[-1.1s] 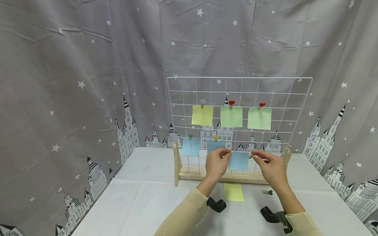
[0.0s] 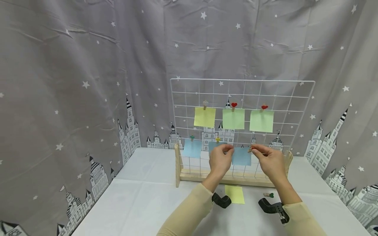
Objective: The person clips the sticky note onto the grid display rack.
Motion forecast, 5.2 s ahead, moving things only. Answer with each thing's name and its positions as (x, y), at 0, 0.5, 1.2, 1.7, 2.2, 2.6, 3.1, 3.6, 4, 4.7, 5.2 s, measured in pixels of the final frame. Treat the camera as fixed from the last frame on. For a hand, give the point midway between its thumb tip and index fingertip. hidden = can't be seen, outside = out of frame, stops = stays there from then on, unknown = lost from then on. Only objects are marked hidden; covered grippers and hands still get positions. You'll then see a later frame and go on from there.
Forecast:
red heart clothespin: (250, 150) (248, 145) (246, 143) stops
left hand: (227, 147) (227, 145) (227, 144) (227, 144) (227, 144) (228, 144) (227, 145) (226, 147) (225, 149) (225, 157) (222, 164)
right hand: (244, 147) (243, 143) (240, 141) (238, 140) (236, 140) (236, 139) (239, 139) (240, 140) (240, 141) (241, 146) (243, 151)

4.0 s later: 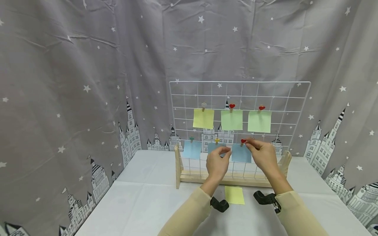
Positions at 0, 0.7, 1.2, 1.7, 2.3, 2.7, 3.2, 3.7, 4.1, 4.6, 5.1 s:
left hand: (224, 150) (224, 157) (221, 165) (221, 172) (218, 180) (218, 182) (219, 183) (219, 184) (220, 186) stops
right hand: (239, 142) (240, 146) (242, 151) (244, 155) (246, 160) (247, 163) (252, 171) (256, 178) (262, 182) (266, 187) (266, 190)

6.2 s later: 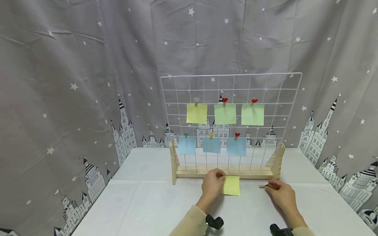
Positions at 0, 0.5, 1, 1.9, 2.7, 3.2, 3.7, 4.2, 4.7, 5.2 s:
yellow sticky note: (231, 186) (232, 184) (234, 184) (239, 181) (242, 178) (245, 175) (248, 171) (250, 166) (252, 162) (255, 158)
dark green heart clothespin: (263, 187) (263, 187) (263, 187) (263, 185) (265, 173) (267, 165) (267, 157) (265, 149) (263, 146) (261, 143)
left hand: (218, 176) (219, 174) (221, 173) (225, 171) (229, 167) (232, 164) (234, 160) (236, 155) (238, 151) (240, 149)
right hand: (260, 184) (259, 185) (258, 188) (258, 184) (258, 173) (261, 162) (260, 154) (259, 147) (257, 144) (255, 142)

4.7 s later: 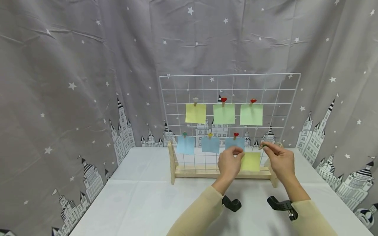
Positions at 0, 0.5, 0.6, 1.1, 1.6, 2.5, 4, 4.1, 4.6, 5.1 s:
yellow sticky note: (250, 162) (254, 158) (254, 157) (258, 152) (259, 150) (259, 147) stops
dark green heart clothespin: (262, 146) (260, 143) (260, 143) (261, 141) (261, 138) stops
left hand: (236, 151) (239, 149) (240, 147) (244, 143) (245, 141) (245, 138) (245, 140) (245, 140) (241, 145) (233, 151)
right hand: (255, 144) (253, 142) (253, 142) (254, 140) (254, 136) (253, 134) (255, 134) (255, 135) (255, 140) (252, 147)

